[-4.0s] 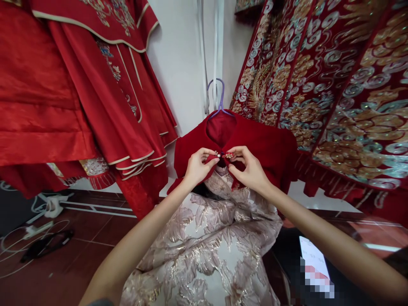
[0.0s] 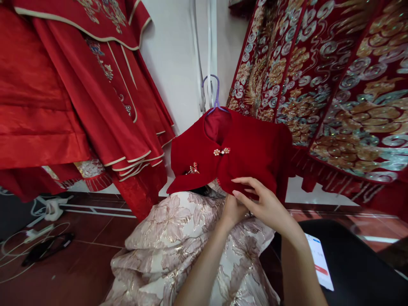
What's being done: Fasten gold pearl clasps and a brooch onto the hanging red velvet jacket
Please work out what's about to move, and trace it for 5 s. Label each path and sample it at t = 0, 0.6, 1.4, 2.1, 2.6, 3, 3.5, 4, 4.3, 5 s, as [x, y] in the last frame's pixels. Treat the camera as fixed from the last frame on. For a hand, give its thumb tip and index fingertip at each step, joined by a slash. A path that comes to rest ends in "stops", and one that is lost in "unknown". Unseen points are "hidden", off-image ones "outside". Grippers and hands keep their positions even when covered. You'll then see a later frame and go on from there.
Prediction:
left hand: [252, 202]/[254, 192] [250, 222]/[246, 221] [216, 177]/[214, 177] [200, 178]/[192, 166] [206, 176]/[196, 169] [201, 172]/[198, 166] [201, 169]/[199, 165] [200, 172]/[200, 168] [200, 172]/[200, 169] [188, 182]/[193, 178]
right hand: [237, 191]/[233, 180] [238, 182]/[236, 174] [232, 181]/[229, 176] [229, 184]/[235, 177] [204, 178]/[207, 173] [205, 170]/[201, 168] [205, 170]/[199, 167] [205, 169]/[200, 167] [205, 169]/[201, 167] [222, 194]/[221, 190]

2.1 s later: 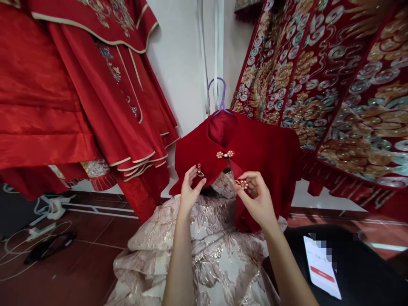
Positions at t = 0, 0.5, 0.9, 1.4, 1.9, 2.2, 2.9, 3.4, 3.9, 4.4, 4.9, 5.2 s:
left hand: [205, 179]/[196, 167] [210, 178]/[200, 170] [205, 174]/[202, 167] [205, 170]/[203, 167] [204, 173]/[204, 169] [205, 174]/[204, 170] [192, 183]/[197, 180] [194, 185]/[197, 181] [197, 186]/[200, 179] [197, 187]/[199, 183] [199, 194]/[201, 189] [202, 192]/[203, 187]
right hand: [235, 186]/[241, 179] [210, 179]/[212, 175] [209, 171]/[206, 169] [210, 172]/[203, 168] [209, 171]/[204, 168] [209, 170]/[205, 168] [226, 196]/[225, 192] [220, 196]/[223, 196] [222, 199]/[224, 197] [222, 203]/[220, 201] [206, 186]/[204, 185] [208, 187]/[205, 186]

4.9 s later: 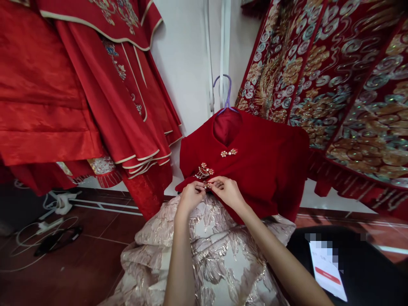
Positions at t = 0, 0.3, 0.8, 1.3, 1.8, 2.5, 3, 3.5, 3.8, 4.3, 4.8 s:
left hand: [202, 192]/[205, 187] [205, 190]/[207, 185] [204, 188]/[206, 185] [207, 187]/[208, 184] [200, 180]/[200, 176] [209, 186]/[208, 186] [204, 168]/[205, 167] [202, 165]/[205, 165] [202, 164]/[205, 164] [217, 160]/[220, 164] [232, 156]/[233, 154]
right hand: [210, 185]/[208, 183] [212, 186]/[209, 185] [210, 185]/[207, 182] [213, 183]/[210, 182] [223, 190]/[220, 185] [223, 191]/[221, 191] [227, 190]/[224, 190] [229, 191]/[225, 191] [229, 191]/[225, 191] [234, 189]/[230, 189] [246, 185]/[241, 183]

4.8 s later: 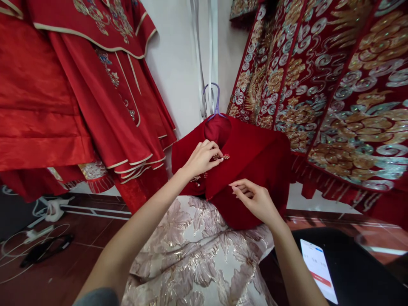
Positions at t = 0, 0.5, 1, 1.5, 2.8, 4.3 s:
pink floral brocade dress: [201, 247] [201, 247] [201, 247] [201, 247] [205, 230] [209, 238]
red velvet jacket: [233, 167] [231, 167] [235, 167] [231, 142] [289, 188] [289, 188]
purple wire hanger: [216, 114] [216, 114] [216, 114] [216, 114] [216, 114] [211, 128]
left hand: [222, 160]/[224, 159] [223, 159]/[226, 157] [206, 149]/[202, 155] [196, 145]/[187, 141] [181, 138]/[179, 143] [198, 152]/[199, 158]
right hand: [235, 189]/[231, 187] [233, 183]/[229, 182] [214, 150]/[229, 140] [244, 142]/[266, 128] [266, 147]/[266, 158] [274, 198]/[270, 193]

